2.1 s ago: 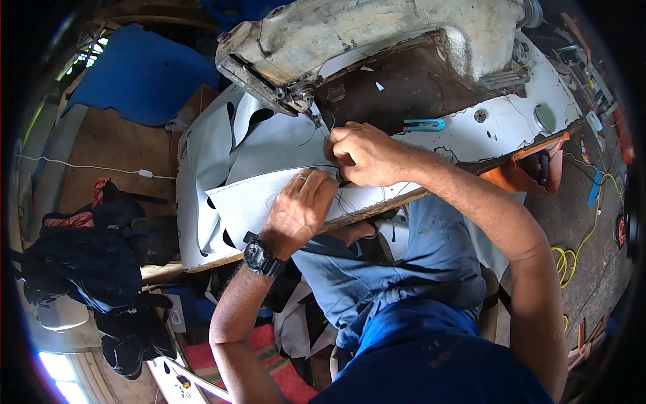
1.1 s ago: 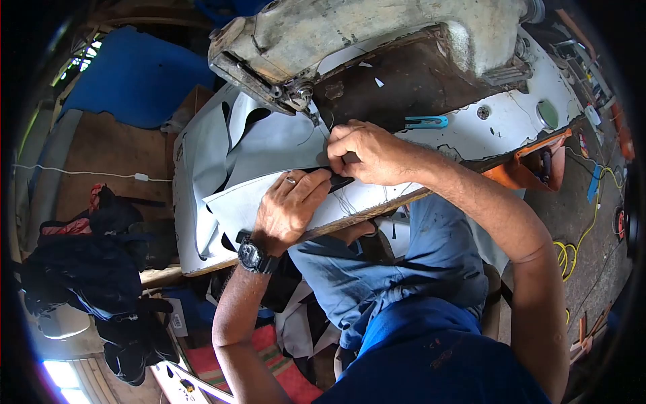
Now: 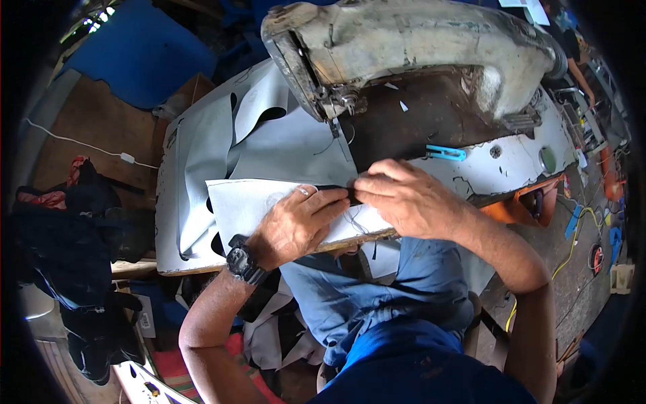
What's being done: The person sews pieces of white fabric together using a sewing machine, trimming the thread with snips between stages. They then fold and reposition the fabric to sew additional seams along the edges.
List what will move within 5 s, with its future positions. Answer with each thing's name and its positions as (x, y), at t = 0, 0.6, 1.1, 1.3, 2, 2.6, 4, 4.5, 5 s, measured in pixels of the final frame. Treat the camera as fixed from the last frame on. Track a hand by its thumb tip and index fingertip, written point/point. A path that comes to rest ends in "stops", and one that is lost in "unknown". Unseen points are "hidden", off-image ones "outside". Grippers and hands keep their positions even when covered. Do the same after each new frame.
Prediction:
white fabric piece with black tab: (257, 174) (254, 172) (253, 167) (253, 161) (247, 153) (247, 146) (239, 143) (239, 140) (242, 136)
left hand: (324, 224)/(345, 201) (321, 225)/(341, 202) (323, 215)/(340, 196) (321, 207)/(338, 189) (319, 176)/(331, 160) (317, 169)/(332, 158) (326, 155)/(332, 144) (322, 159)/(330, 149) (320, 162)/(328, 149)
right hand: (378, 212)/(363, 196) (369, 222)/(363, 200) (370, 222)/(360, 198) (365, 217)/(356, 189) (360, 180)/(350, 157) (543, 174)/(553, 160) (352, 173)/(345, 151) (350, 174)/(347, 151) (347, 185)/(346, 156)

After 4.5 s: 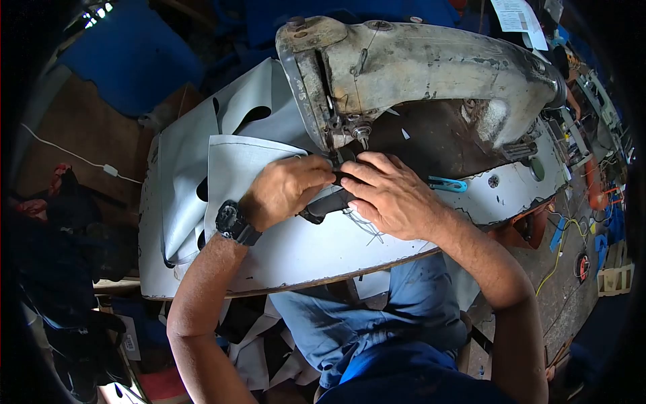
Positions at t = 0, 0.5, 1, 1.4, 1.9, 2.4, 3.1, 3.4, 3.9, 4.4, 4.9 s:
left hand: (322, 189)/(331, 178) (320, 192)/(328, 178) (318, 190)/(329, 178) (317, 190)/(328, 178) (316, 184)/(326, 171) (316, 179)/(325, 164) (313, 175)/(326, 165) stops
right hand: (352, 205)/(348, 181) (349, 217)/(348, 186) (351, 213)/(351, 187) (352, 213)/(351, 185) (349, 207)/(347, 177) (350, 197)/(346, 170) (354, 191)/(347, 173) (354, 190)/(347, 172) (357, 188)/(348, 173) (556, 51)/(558, 56) (568, 81)/(556, 75)

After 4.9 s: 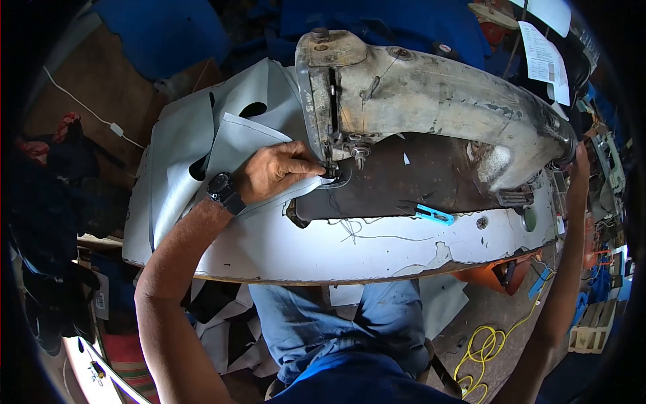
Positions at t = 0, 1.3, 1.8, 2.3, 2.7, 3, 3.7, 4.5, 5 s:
white fabric piece with black tab: (228, 149) (229, 149) (230, 151) (220, 161) (219, 165) (217, 169) (217, 177) (216, 167) (215, 206)
right hand: (581, 141)/(571, 132) (575, 152)/(575, 138) (574, 159)/(569, 148) (570, 147)/(570, 136) (574, 134)/(571, 125) (576, 151)/(570, 140) (574, 133)/(565, 126) (576, 150)/(573, 140) (574, 121)/(570, 117)

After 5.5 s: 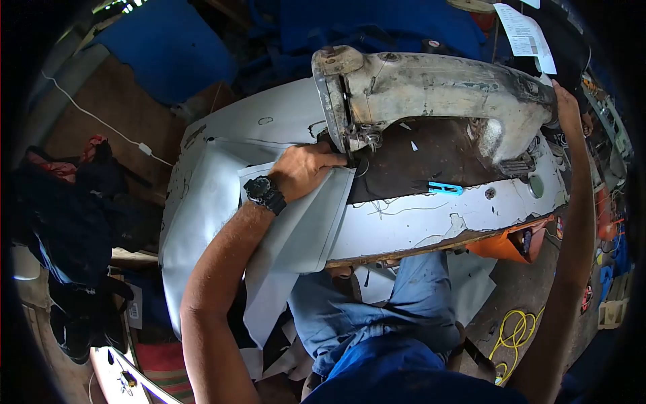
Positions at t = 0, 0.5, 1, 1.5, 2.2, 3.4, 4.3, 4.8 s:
white fabric piece with black tab: (264, 227) (250, 217) (250, 222) (249, 224) (284, 270) (285, 235) (285, 227) (284, 225)
right hand: (554, 81)/(548, 82) (568, 120)/(562, 112) (567, 119)/(560, 114) (565, 100)/(560, 100) (374, 272)/(364, 250) (374, 245)/(364, 231) (371, 242)/(363, 226) (369, 237)/(361, 220)

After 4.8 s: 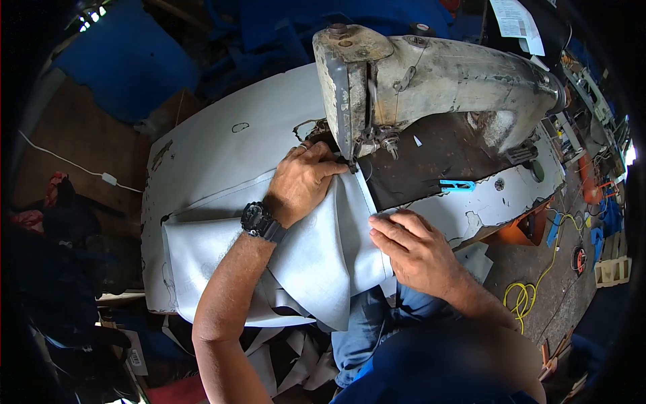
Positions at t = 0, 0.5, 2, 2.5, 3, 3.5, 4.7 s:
white fabric piece with black tab: (286, 252) (289, 244) (293, 244) (283, 246) (274, 279) (276, 310) (281, 322)
blue thread snips: (454, 186) (454, 186) (454, 186) (454, 186) (454, 186) (454, 186) (390, 214)
sewing machine handwheel: (560, 99) (560, 99) (550, 96) (549, 93) (542, 85) (540, 82) (563, 107)
left hand: (328, 172)/(342, 169) (323, 160)/(338, 156) (326, 153)/(328, 138) (314, 155)/(310, 138) (286, 205)/(276, 183) (278, 255)/(265, 231) (250, 268)/(251, 270)
right hand: (386, 251)/(376, 235) (381, 242)/(371, 220) (562, 97)/(555, 87) (556, 99)/(551, 90) (542, 63)/(538, 73) (528, 55)/(534, 69) (402, 222)/(395, 214)

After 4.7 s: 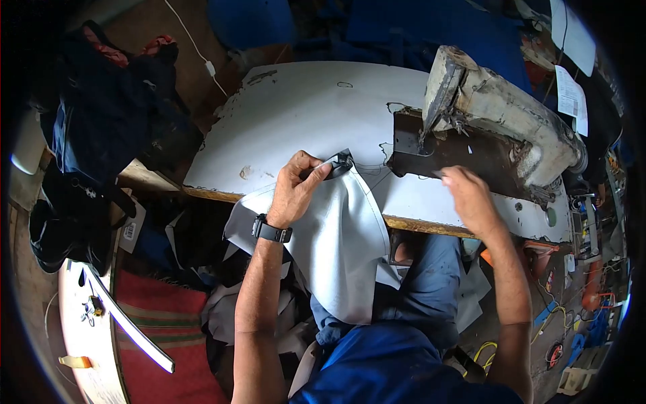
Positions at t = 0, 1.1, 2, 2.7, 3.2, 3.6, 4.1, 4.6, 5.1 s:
white fabric piece with black tab: (323, 227) (329, 224) (327, 224) (329, 228) (338, 239) (352, 250) (351, 252) (346, 252) (346, 251)
blue thread snips: (442, 175) hidden (372, 170) (381, 177) (387, 181) (392, 187) (399, 194) (405, 201) (401, 199)
left hand: (327, 167)/(322, 173) (329, 166)/(323, 175) (328, 168)/(324, 175) (328, 167)/(324, 175) (360, 191)/(361, 178) (381, 212)/(386, 196) (382, 209)/(386, 197) stops
right hand: (448, 183)/(445, 176) (377, 199)/(390, 194) (373, 177)/(384, 174) (361, 168)/(372, 167) (378, 188)/(384, 198) (401, 210)/(413, 221) (402, 213)/(408, 222) (396, 211)/(407, 211) (394, 208)/(414, 211)

